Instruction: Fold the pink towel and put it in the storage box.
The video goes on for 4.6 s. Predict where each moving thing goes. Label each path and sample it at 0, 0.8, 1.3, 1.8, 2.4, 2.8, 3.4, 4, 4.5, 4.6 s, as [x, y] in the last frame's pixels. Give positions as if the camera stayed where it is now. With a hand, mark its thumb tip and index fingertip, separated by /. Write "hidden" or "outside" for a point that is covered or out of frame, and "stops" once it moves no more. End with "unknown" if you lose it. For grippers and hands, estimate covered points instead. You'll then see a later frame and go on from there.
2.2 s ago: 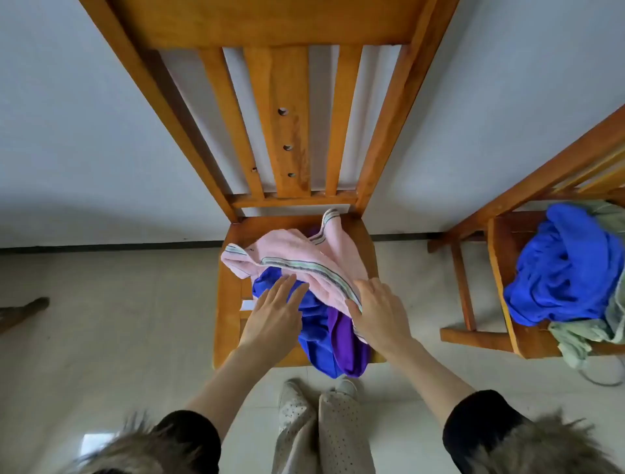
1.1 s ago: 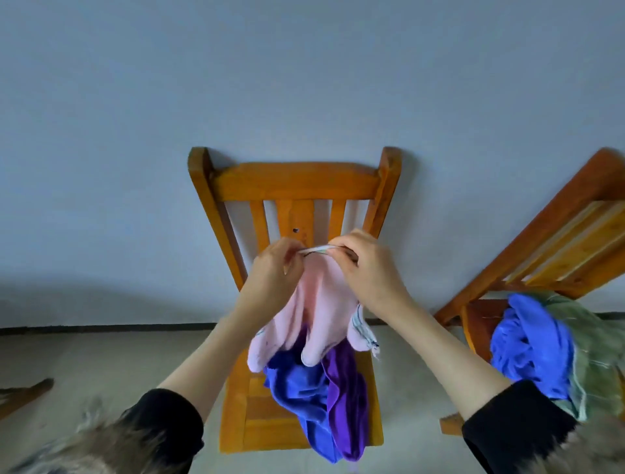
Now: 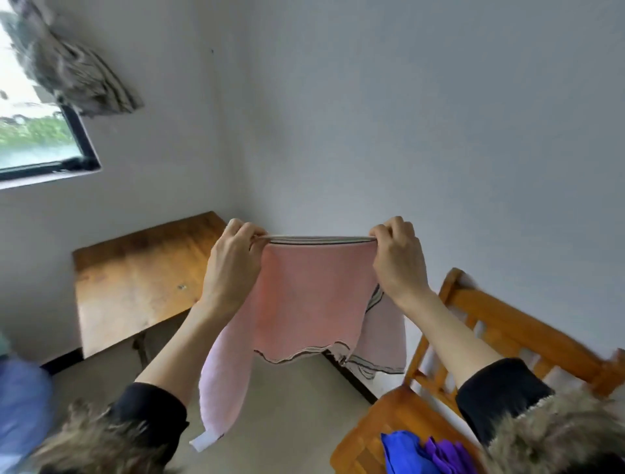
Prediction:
pink towel with striped edges: [308, 303] [97, 299] [124, 260] [138, 244] [150, 259] [152, 267] [156, 267] stops
left hand: [263, 234]/[265, 234] [52, 272]/[39, 289] [67, 258]/[59, 267] [94, 243]/[89, 247] [111, 246]/[111, 249] [94, 281]/[96, 275] [99, 270]/[97, 272] [90, 273]/[89, 274] [102, 280]/[99, 277] [102, 279]/[100, 276]
right hand: [391, 255]/[377, 245] [185, 232]/[176, 234] [176, 209]/[185, 216] [182, 212]/[189, 215] [187, 220]/[189, 223] [159, 254]/[165, 252] [137, 275]/[146, 270] stops

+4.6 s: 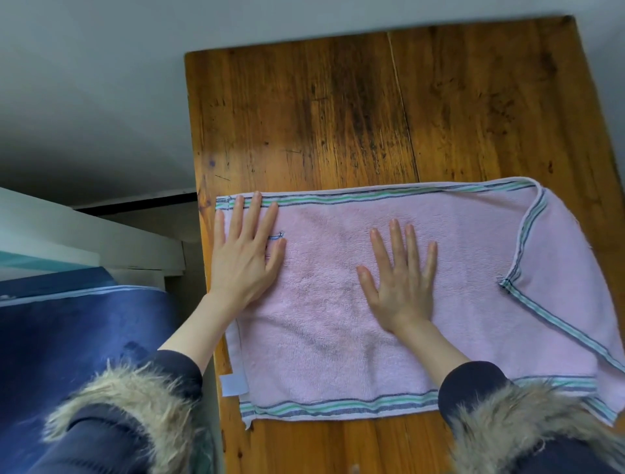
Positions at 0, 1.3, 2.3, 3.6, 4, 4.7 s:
pink towel with striped edges: [430, 301] [430, 301] [533, 320] [531, 327] [458, 367] [387, 302]
left hand: [280, 237]/[271, 204] [523, 290]/[574, 256] outside [622, 137]/[620, 148] [411, 179]/[427, 187] [251, 280]/[296, 274]
right hand: [362, 264]/[378, 229] [566, 324]/[594, 292] outside outside [581, 452]/[565, 441] [313, 425]/[346, 388]

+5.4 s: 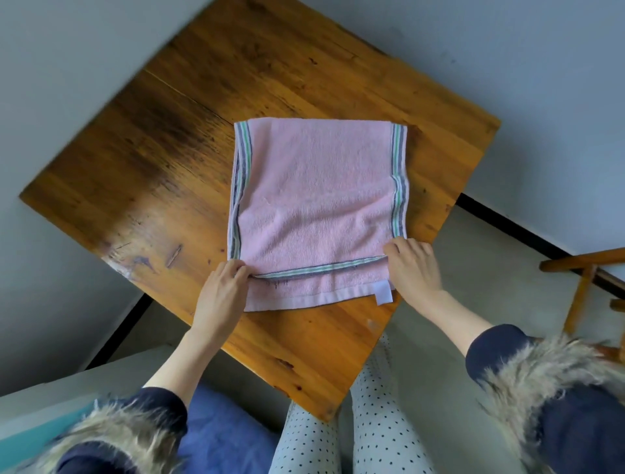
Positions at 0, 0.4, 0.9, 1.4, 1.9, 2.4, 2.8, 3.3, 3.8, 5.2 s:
pink towel with striped edges: [318, 210] [322, 212] [321, 218] [323, 215] [322, 212] [329, 207] [345, 196] [369, 178] [374, 154] [315, 235]
left hand: [241, 284]/[247, 275] [224, 276]/[239, 270] [250, 315]/[252, 304] [253, 316]/[253, 305] [244, 317]/[251, 303] [213, 249]/[228, 239] [177, 84]/[177, 107] [86, 86]/[113, 62] unknown
right hand: [405, 269]/[393, 260] [420, 263]/[413, 263] [405, 314]/[395, 297] [419, 302]/[407, 299] [412, 284]/[408, 282] [448, 231]/[440, 225] [592, 40]/[565, 32] outside unknown

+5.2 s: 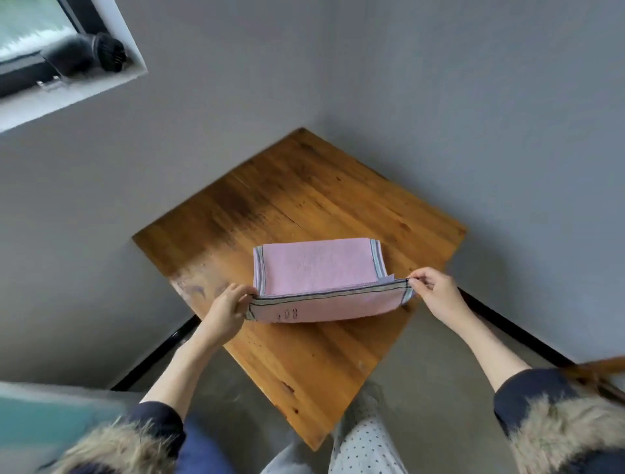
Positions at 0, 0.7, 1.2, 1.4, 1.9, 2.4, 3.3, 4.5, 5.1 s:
pink towel with striped edges: [324, 281] [325, 296] [322, 293] [322, 297] [324, 296] [324, 296] [324, 296] [296, 287] [306, 291]
left hand: [245, 294]/[255, 294] [255, 286]/[261, 285] [257, 260]/[262, 259] [258, 265]/[259, 261] [297, 289]/[294, 274] [293, 289]/[291, 275] [259, 317]/[239, 321] [282, 269]/[274, 274] [320, 318]/[331, 312]
right hand: [410, 282]/[406, 282] [395, 267]/[391, 268] [376, 244]/[371, 246] [374, 248]/[370, 252] [349, 282]/[348, 264] [353, 279]/[358, 262] [305, 331]/[309, 307] [330, 285]/[322, 284] [331, 268]/[331, 267]

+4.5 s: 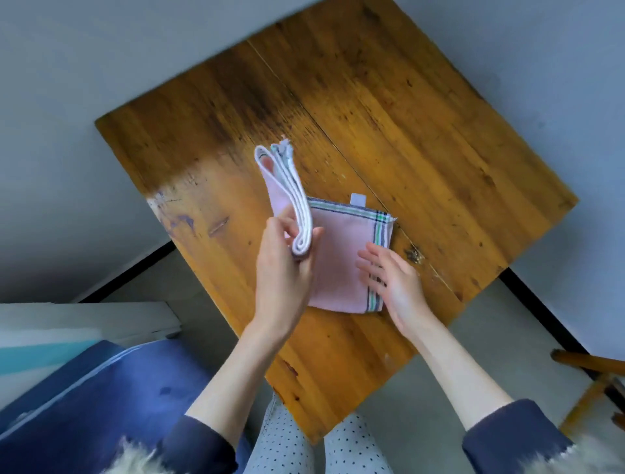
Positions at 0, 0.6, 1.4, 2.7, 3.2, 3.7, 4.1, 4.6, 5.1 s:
pink towel with striped edges: [327, 244] [337, 248] [344, 252] [341, 254] [348, 264] [320, 301] [143, 458] outside outside
left hand: [317, 228]/[303, 237] [352, 294]/[372, 293] [335, 233]/[339, 206] [285, 243]/[296, 231] [313, 251]/[310, 254] [282, 312]/[273, 300] outside/[107, 454] outside outside
right hand: [376, 252]/[363, 245] [379, 222]/[378, 220] [359, 245]/[356, 222] [388, 253]/[390, 255] [377, 254]/[378, 256] [353, 268]/[344, 260] [180, 380]/[173, 369] outside outside

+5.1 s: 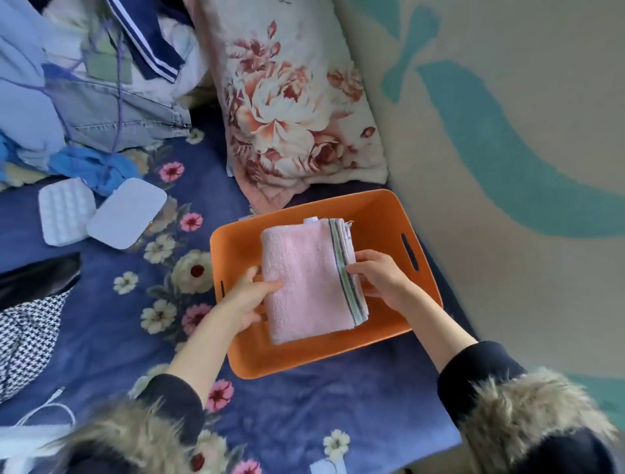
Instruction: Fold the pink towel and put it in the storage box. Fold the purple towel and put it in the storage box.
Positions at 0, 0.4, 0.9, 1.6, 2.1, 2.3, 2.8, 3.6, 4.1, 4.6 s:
pink towel with striped edges: [312, 280] [291, 283] [281, 280] [273, 283] [273, 283] [273, 283] [273, 283] hidden hidden hidden
left hand: [286, 279]/[271, 264] [269, 287]/[258, 279] [268, 294]/[257, 268] [284, 305]/[270, 275] [340, 292]/[344, 259] [412, 362]/[425, 315] unknown
right hand: [343, 264]/[342, 254] [317, 276]/[315, 270] [307, 276]/[308, 270] [304, 301]/[293, 274] [385, 287]/[397, 250] [484, 366]/[518, 315] unknown

